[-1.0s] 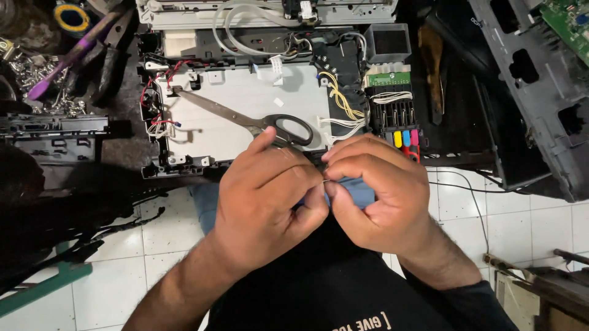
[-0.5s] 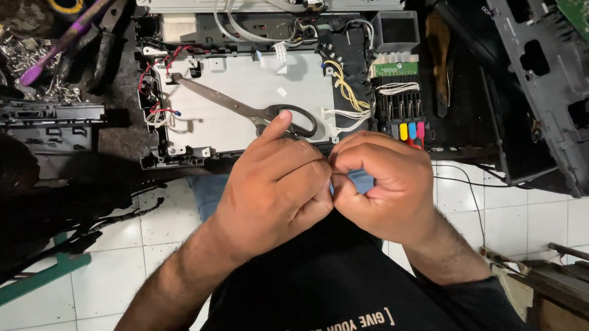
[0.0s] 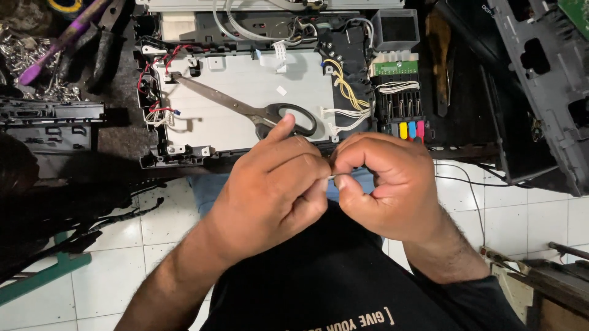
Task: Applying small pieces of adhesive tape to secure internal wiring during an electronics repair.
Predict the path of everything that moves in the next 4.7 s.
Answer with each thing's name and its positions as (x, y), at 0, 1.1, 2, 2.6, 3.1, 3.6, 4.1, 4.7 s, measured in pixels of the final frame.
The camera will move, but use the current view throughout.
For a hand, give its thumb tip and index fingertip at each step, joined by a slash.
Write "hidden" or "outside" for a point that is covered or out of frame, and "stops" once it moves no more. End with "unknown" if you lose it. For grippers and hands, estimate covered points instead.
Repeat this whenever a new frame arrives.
left hand: (317, 172)/(322, 180) (334, 174)/(338, 165) (319, 165)/(323, 169) (320, 166)/(314, 176) (320, 166)/(314, 178) (319, 168)/(310, 178) (320, 169)/(310, 180) (320, 165)/(317, 171)
right hand: (343, 174)/(345, 178) (340, 163)/(336, 175) (329, 167)/(337, 160) (332, 172)/(336, 168) (330, 176)/(336, 173) (328, 178)/(335, 175) (327, 177)/(335, 177) (327, 172)/(334, 174)

